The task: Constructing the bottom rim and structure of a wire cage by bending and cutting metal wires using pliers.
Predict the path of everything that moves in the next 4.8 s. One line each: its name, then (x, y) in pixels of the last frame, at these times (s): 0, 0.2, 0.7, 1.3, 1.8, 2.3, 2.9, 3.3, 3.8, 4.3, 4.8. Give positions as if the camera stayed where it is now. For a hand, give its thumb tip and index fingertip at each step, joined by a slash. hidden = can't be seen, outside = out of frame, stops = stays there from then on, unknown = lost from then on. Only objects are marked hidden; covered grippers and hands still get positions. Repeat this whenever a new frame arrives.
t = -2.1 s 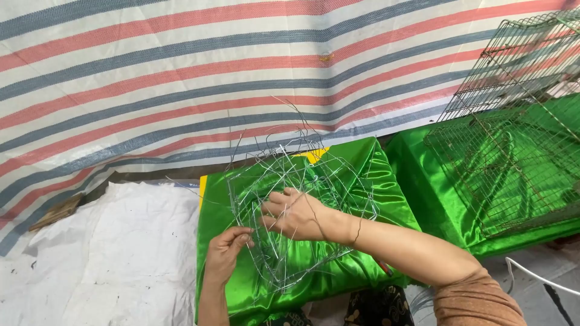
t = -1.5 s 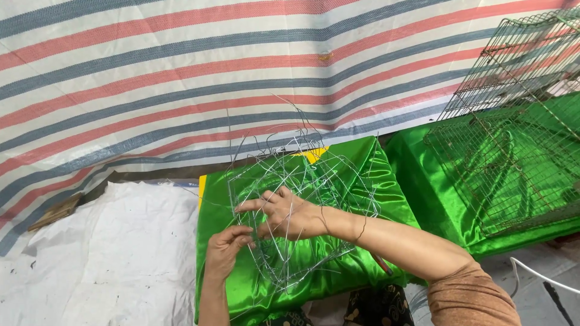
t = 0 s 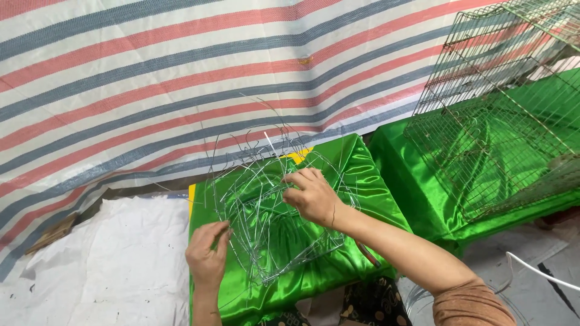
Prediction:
silver wire cage frame: (283, 208) (283, 209) (283, 207) (286, 206) (280, 209) (294, 206) (266, 218) (260, 212) (280, 230) (276, 244) (271, 206)
left hand: (228, 231)/(227, 224) (232, 233)/(237, 224) (210, 239)/(209, 229) (224, 238)/(223, 230) (223, 216)/(199, 178) (236, 204)/(212, 183) (242, 272)/(243, 263) (220, 265)/(209, 257) (191, 210)/(186, 201) (186, 211)/(184, 214) (227, 195)/(221, 182)
right hand: (284, 198)/(287, 197) (295, 189)/(278, 192) (272, 204)/(270, 216) (269, 208)/(269, 214) (311, 205)/(305, 195) (342, 240)/(352, 214) (310, 177)/(307, 164) (323, 191)/(320, 182) (307, 175)/(305, 162) (299, 158)/(304, 145) (332, 182)/(313, 179)

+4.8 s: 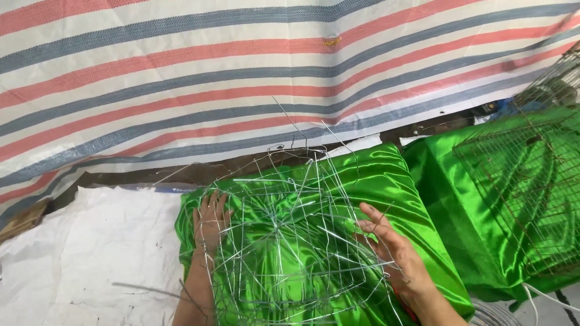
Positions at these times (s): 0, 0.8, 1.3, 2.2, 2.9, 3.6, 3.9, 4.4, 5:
silver wire cage frame: (295, 245) (260, 231) (290, 213) (288, 225) (303, 224) (303, 224) (299, 217) (295, 221) (295, 220)
red and black pliers: (398, 284) (398, 284) (398, 284) (398, 284) (393, 269) (391, 268) (391, 267) (395, 269) outside
green satin cloth: (317, 249) (315, 242) (306, 248) (303, 269) (319, 263) stops
left hand: (231, 210)/(224, 192) (237, 189)/(226, 175) (230, 262)/(208, 238) (244, 314)/(222, 291) outside/(251, 317) (340, 314)/(338, 315) (343, 296)/(341, 291) (340, 284)/(334, 275) (336, 282)/(332, 275)
right hand: (400, 246)/(361, 226) (343, 210)/(329, 224) (390, 194)/(379, 205) (370, 180)/(363, 195) (394, 290)/(400, 286) (390, 298)/(395, 285) (393, 300)/(404, 295) (402, 293)/(410, 294) outside

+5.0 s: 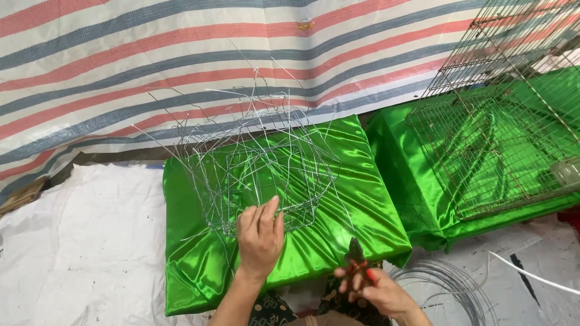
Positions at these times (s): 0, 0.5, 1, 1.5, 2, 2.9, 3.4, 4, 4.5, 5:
red and black pliers: (358, 264) (308, 244) (305, 246) (303, 245) (302, 245) (300, 246) (303, 243) (294, 244) (296, 248) (302, 238)
right hand: (360, 292)/(359, 292) (306, 275)/(292, 260) (323, 276)/(317, 273) (318, 279)/(315, 272) (318, 280)/(312, 271) (307, 279)/(309, 274) (319, 271)/(318, 265) (293, 281)/(298, 279) (297, 289)/(292, 282) (305, 272)/(289, 257)

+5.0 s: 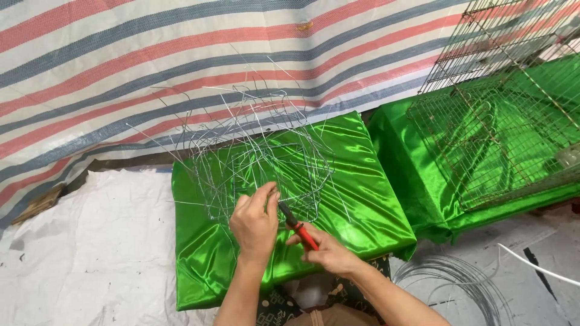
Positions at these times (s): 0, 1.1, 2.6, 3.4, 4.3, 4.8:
silver wire cage frame: (261, 165) (260, 165) (260, 171) (262, 172) (260, 174) (260, 178)
red and black pliers: (299, 228) (297, 224) (295, 223) (323, 255) (342, 259) (353, 213)
left hand: (278, 194)/(274, 185) (276, 193)/(273, 184) (266, 194)/(273, 188) (273, 203)/(278, 186) (279, 202)/(277, 195) (261, 241)/(255, 234)
right hand: (304, 262)/(288, 247) (308, 253)/(296, 249) (304, 248)/(296, 238) (322, 276)/(311, 265) (338, 283)/(330, 272) (351, 230)/(362, 225)

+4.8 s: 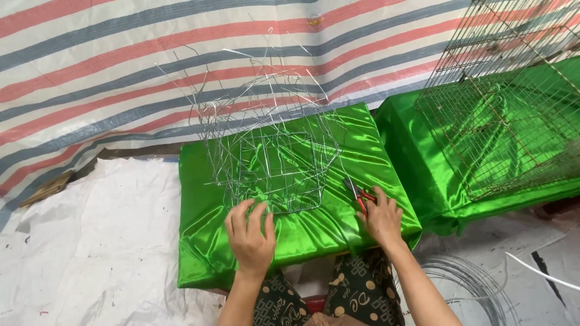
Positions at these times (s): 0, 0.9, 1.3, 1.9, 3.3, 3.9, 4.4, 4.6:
left hand: (268, 212)/(263, 204) (274, 195)/(263, 197) (271, 196)/(262, 198) (282, 192)/(263, 196) (283, 186)/(261, 193) (285, 186)/(259, 193) (279, 191)/(246, 190) (285, 213)/(255, 206)
right hand: (357, 215)/(368, 211) (283, 213)/(282, 190) (279, 216)/(272, 193) (283, 212)/(282, 198) (278, 200)/(274, 183) (291, 202)/(286, 191) (294, 222)/(291, 209) (304, 211)/(299, 196)

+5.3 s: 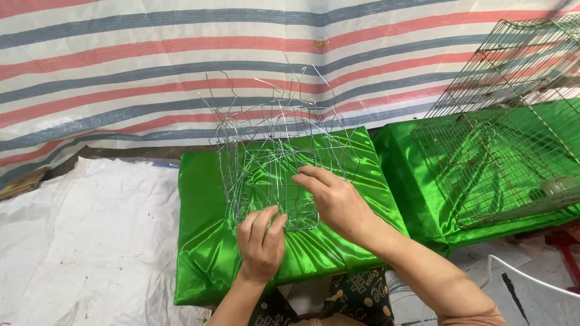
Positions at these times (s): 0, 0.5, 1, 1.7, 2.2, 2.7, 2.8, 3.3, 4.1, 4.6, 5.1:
left hand: (277, 215)/(284, 216) (294, 217)/(290, 203) (298, 219)/(280, 187) (288, 172)/(295, 164) (280, 181)/(282, 161) (291, 224)/(290, 213) (292, 219)/(287, 206) (295, 205)/(294, 198) (298, 211)/(296, 200) (326, 234)/(299, 201) (312, 214)/(312, 212)
right hand: (321, 188)/(297, 176) (312, 193)/(302, 176) (297, 206)/(305, 185) (292, 193)/(294, 189) (305, 200)/(300, 186) (314, 216)/(311, 205) (314, 213)/(308, 200) (317, 199)/(306, 179) (316, 206)/(310, 184) (315, 206)/(306, 197) (319, 202)/(317, 210)

